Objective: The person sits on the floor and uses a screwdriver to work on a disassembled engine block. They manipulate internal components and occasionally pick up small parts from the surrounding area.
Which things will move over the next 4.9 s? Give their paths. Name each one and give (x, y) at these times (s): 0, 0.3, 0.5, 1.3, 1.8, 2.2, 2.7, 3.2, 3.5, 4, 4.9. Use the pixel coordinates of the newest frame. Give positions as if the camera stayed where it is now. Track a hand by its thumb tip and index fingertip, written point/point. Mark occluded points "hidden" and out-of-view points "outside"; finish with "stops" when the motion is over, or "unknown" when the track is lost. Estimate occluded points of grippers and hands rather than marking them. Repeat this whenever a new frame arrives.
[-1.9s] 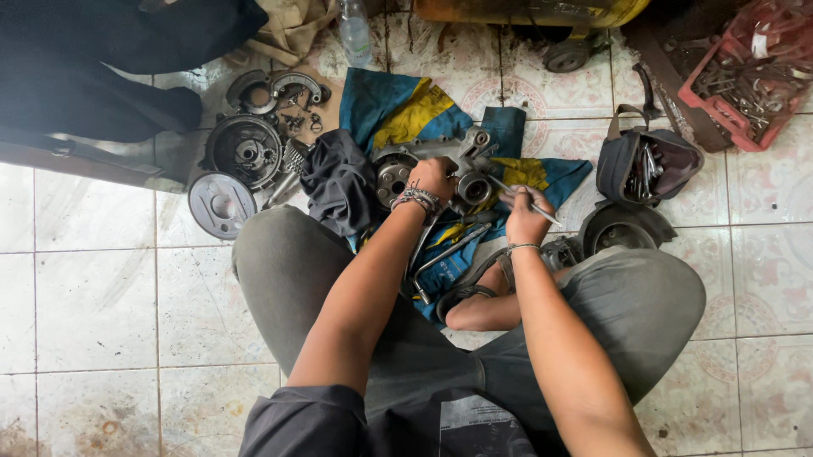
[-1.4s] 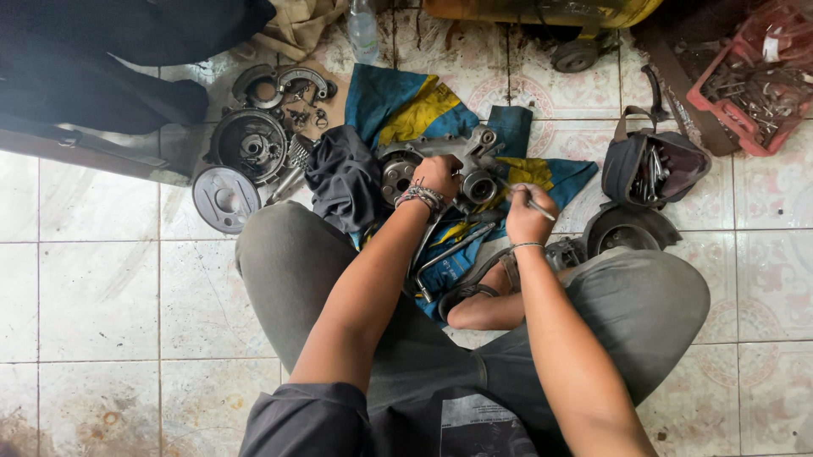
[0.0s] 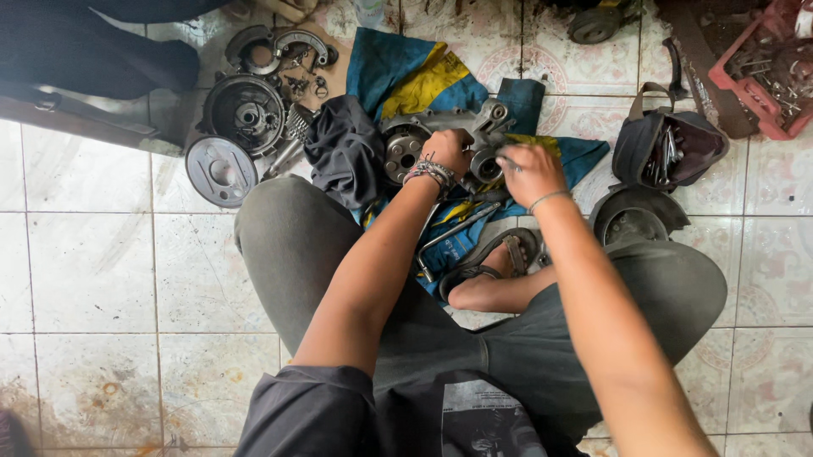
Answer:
long metal screwdriver: (512, 164) (505, 138) (498, 114) (530, 102) (550, 162) (516, 190) (474, 200) (421, 217) (438, 203) (452, 219) (452, 241)
left hand: (472, 153)/(471, 144) (467, 144)/(466, 135) (463, 143)/(460, 133) (455, 148)/(453, 138) (456, 151)/(454, 139) (442, 150)/(440, 139) (424, 153)/(424, 144) (386, 180)/(387, 172) (395, 175)/(397, 168) (408, 169)/(405, 162) (466, 158)/(464, 150)
right hand: (501, 158)/(499, 157) (494, 119)/(504, 121) (490, 122)/(510, 133) (515, 122)/(544, 145) (533, 163)/(531, 167) (503, 189)/(495, 196) (449, 206)/(458, 217) (410, 228)/(423, 234) (418, 212)/(423, 226) (440, 226)/(447, 235) (480, 159)/(479, 152)

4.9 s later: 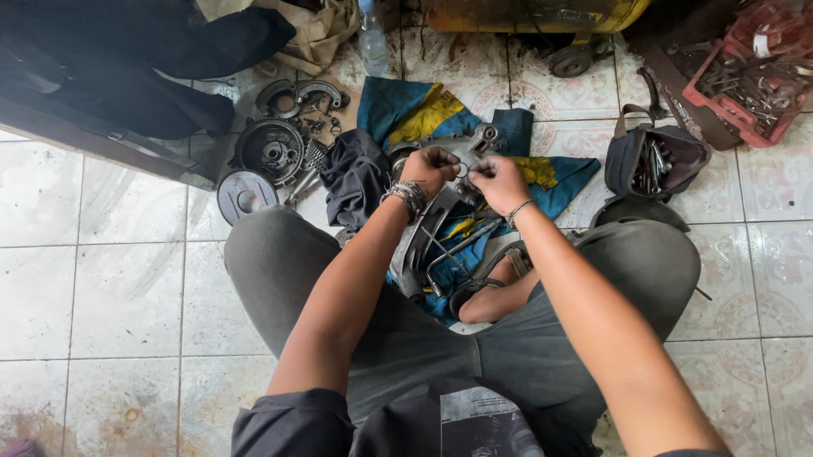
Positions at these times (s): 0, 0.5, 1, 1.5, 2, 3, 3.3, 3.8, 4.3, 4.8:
small metal ring: (462, 170) (494, 157) hidden hidden hidden hidden hidden hidden hidden hidden
left hand: (459, 170)/(457, 164) (488, 156)/(489, 152) (490, 168)/(488, 161) stops
right hand: (473, 173)/(472, 168) (499, 164)/(498, 160) (506, 170)/(507, 169) (507, 174)/(508, 173) (505, 171)/(506, 170) (506, 170)/(505, 168) (507, 170)/(508, 167) stops

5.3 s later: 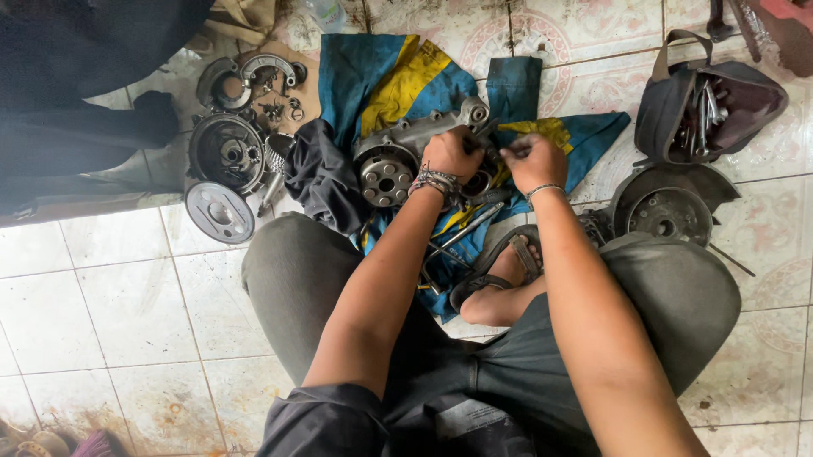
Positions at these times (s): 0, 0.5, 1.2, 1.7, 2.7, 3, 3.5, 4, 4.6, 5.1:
left hand: (479, 149)/(474, 144) (479, 148)/(471, 144) (417, 158)/(407, 125) (153, 145)/(149, 122) (212, 177)/(210, 173) (208, 172)/(214, 167) (215, 166)/(216, 162) (225, 168)/(225, 165) (209, 157)/(211, 155) (229, 115)/(232, 99)
right hand: (505, 152)/(512, 149) (503, 148)/(514, 147) (496, 153)/(506, 125) (402, 136)/(399, 120) (229, 169)/(232, 165) (234, 184)/(241, 177) (250, 187)/(249, 180) (242, 183)/(237, 176) (221, 159)/(222, 152) (285, 116)/(295, 122)

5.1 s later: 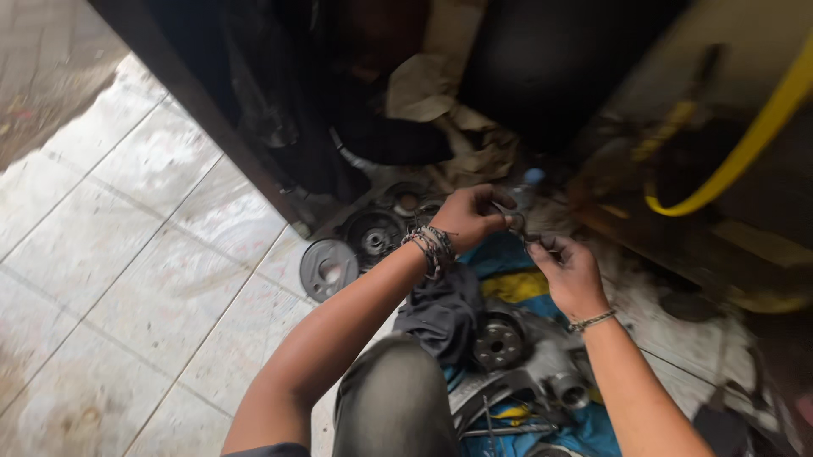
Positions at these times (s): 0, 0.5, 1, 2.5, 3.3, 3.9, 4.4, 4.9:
small metal ring: (507, 215) (654, 332) (624, 335) hidden hidden hidden (652, 337) (648, 335)
left hand: (511, 219)/(512, 208) (655, 328)/(647, 322) (626, 329)/(618, 328) (639, 301)/(626, 337) (629, 285)/(615, 300) (645, 321)/(632, 328) (658, 340)/(640, 343) (645, 320)/(629, 329)
right hand: (532, 240)/(526, 245) (689, 352)/(683, 358) (693, 369)/(685, 356) (686, 338)/(666, 337) (686, 333)/(675, 338) (727, 337)/(700, 344) (652, 337)/(648, 338) (708, 344)/(707, 329)

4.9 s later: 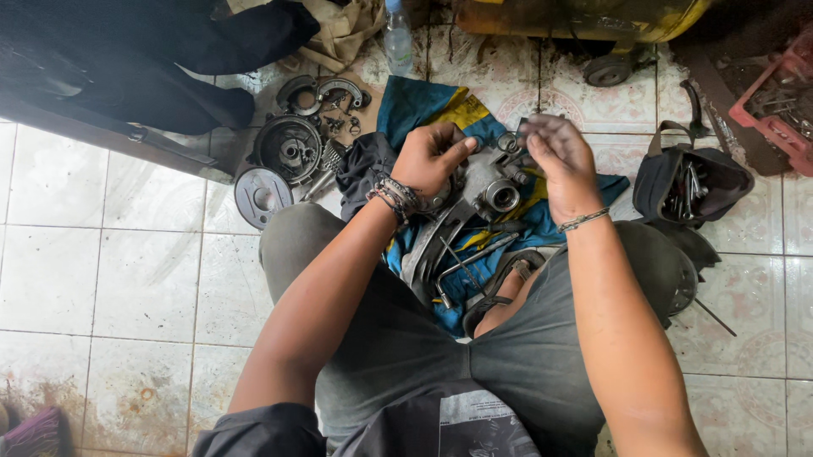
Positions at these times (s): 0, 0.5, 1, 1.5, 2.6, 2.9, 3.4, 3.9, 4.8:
left hand: (471, 137)/(466, 151) (455, 128)/(459, 168) (474, 147)/(468, 159) (477, 149)/(471, 164) (528, 198)/(521, 200) (529, 204)/(512, 212) (510, 226)/(498, 218) (486, 221)/(481, 226) (468, 213)/(471, 207)
right hand: (529, 133)/(529, 122) (509, 144)/(503, 147) (496, 159)/(493, 161) (507, 146)/(503, 157) (552, 191)/(552, 205) (556, 210)/(543, 230) (532, 225)/(529, 234) (512, 229)/(510, 237) (494, 231)/(494, 231)

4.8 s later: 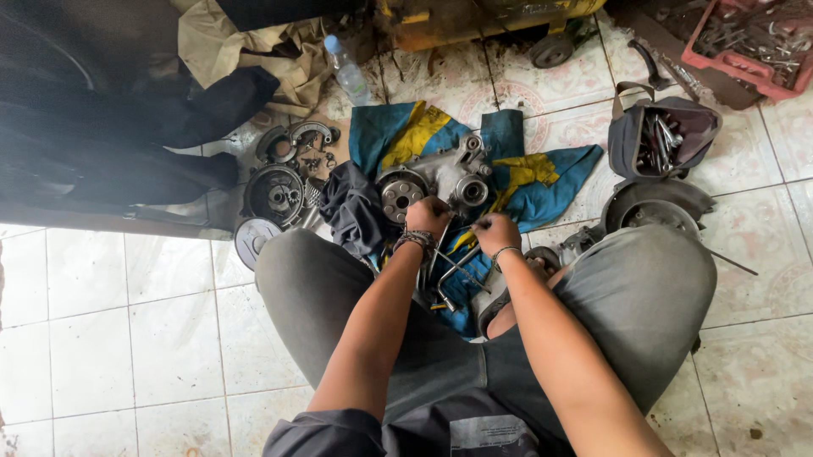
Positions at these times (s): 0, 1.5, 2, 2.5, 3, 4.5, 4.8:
long metal screwdriver: (438, 248) hidden (454, 191) (482, 148) (480, 169) (480, 184) (491, 208)
left hand: (446, 214)/(448, 208) (391, 241)/(397, 244) (443, 226)/(442, 220) (446, 197)/(443, 200) (425, 220)/(421, 215) (409, 217)/(401, 180) (414, 218)/(401, 181)
right hand: (473, 226)/(474, 226) (439, 270)/(441, 264) (453, 185)/(446, 184) (453, 168)/(453, 172) (467, 178)/(465, 178) (466, 190)/(465, 188) (472, 209)/(472, 206)

